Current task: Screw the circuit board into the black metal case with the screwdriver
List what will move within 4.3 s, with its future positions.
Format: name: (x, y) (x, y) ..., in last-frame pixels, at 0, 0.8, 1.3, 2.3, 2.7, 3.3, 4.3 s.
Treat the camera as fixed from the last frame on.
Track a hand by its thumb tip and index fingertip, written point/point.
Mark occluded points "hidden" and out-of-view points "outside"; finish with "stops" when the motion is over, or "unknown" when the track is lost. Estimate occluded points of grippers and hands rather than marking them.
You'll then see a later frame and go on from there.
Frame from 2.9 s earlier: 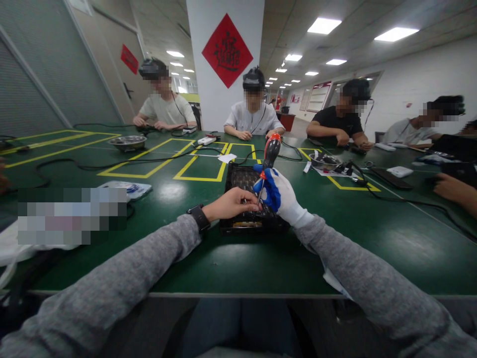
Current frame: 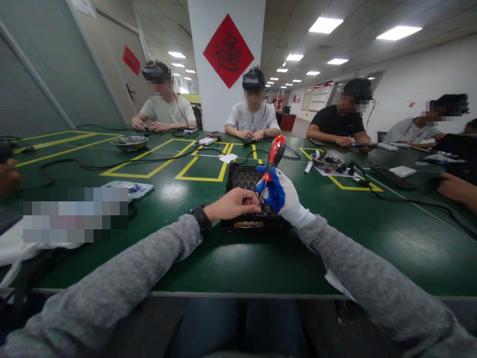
red and black screwdriver: (271, 165) (273, 164) (273, 163) (273, 164) (274, 165) (277, 163) (288, 163)
left hand: (262, 210)/(258, 210) (262, 209)/(258, 208) (262, 211)/(259, 209) (262, 211)/(259, 209) (262, 211)/(259, 211) (263, 202)/(259, 203) (257, 208)/(261, 194)
right hand: (273, 169)/(260, 168) (273, 169)/(262, 167) (274, 169)/(263, 167) (275, 168)/(262, 167) (268, 171)/(269, 175) (273, 168)/(271, 173) (283, 166)/(277, 167)

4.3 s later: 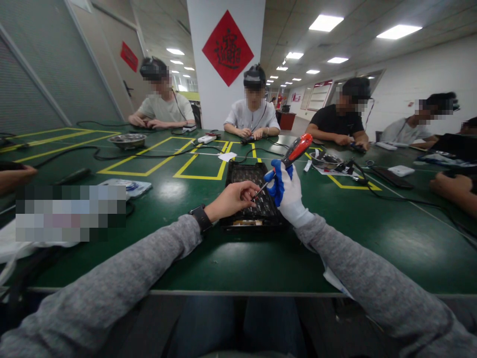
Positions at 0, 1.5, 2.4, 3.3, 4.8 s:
red and black screwdriver: (287, 161) (280, 162) (273, 164) (276, 162) (287, 170)
left hand: (256, 206)/(260, 193) (252, 185)/(253, 207) (252, 184)/(255, 214) (261, 206)/(261, 207) (240, 194)/(248, 189)
right hand: (282, 165)/(276, 165) (276, 166)/(270, 171) (270, 170)/(265, 172) (275, 167)/(264, 167) (276, 167)/(271, 171)

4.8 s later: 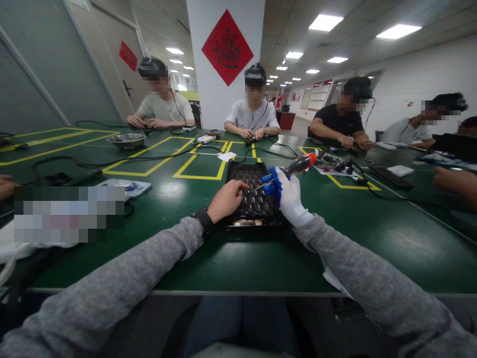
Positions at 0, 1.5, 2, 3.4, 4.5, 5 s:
red and black screwdriver: (287, 171) (290, 171) (289, 171) (282, 166) (279, 167) (276, 167)
left hand: (241, 194)/(249, 190) (248, 192)/(247, 200) (247, 192)/(245, 200) (247, 192)/(245, 200) (258, 194)/(261, 213) (259, 197)/(262, 217)
right hand: (277, 168)/(272, 171) (282, 166)/(275, 169) (276, 169)/(271, 170) (268, 172)/(270, 167) (274, 171)/(272, 178) (270, 171)/(269, 179)

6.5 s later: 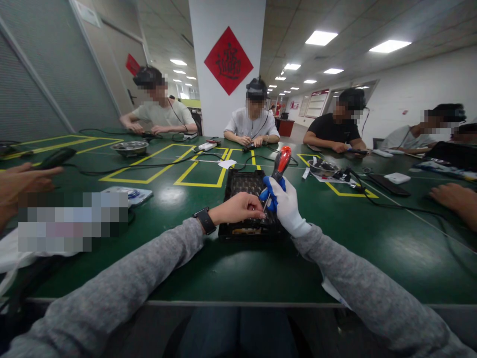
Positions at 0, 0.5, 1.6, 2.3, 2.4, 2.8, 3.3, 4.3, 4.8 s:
red and black screwdriver: (277, 174) (269, 174) stops
right hand: (272, 178)/(269, 183) (269, 178)/(259, 180) stops

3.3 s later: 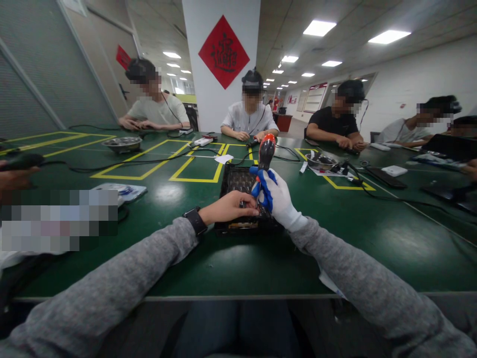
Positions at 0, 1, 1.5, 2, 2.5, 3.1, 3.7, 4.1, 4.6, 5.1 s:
red and black screwdriver: (264, 166) (264, 165) (264, 164) (262, 164) (263, 164) (262, 165) (259, 166) (260, 166) (268, 189) (230, 158)
left hand: (259, 214)/(256, 214) (259, 213)/(255, 213) (258, 212)/(257, 214) (257, 212)/(257, 214) (257, 212)/(258, 214) (258, 214)/(258, 212) (258, 213)/(257, 212) (258, 213)/(257, 214) (242, 188)/(244, 162) (235, 173)/(232, 146)
right hand: (265, 171)/(255, 173) (264, 170)/(255, 173) (265, 170)/(255, 171) (264, 171)/(254, 173) (264, 172)/(255, 173) (263, 172)/(256, 174) (262, 172)/(257, 174) (261, 173)/(256, 172) (259, 186)/(264, 165) (257, 186)/(261, 165)

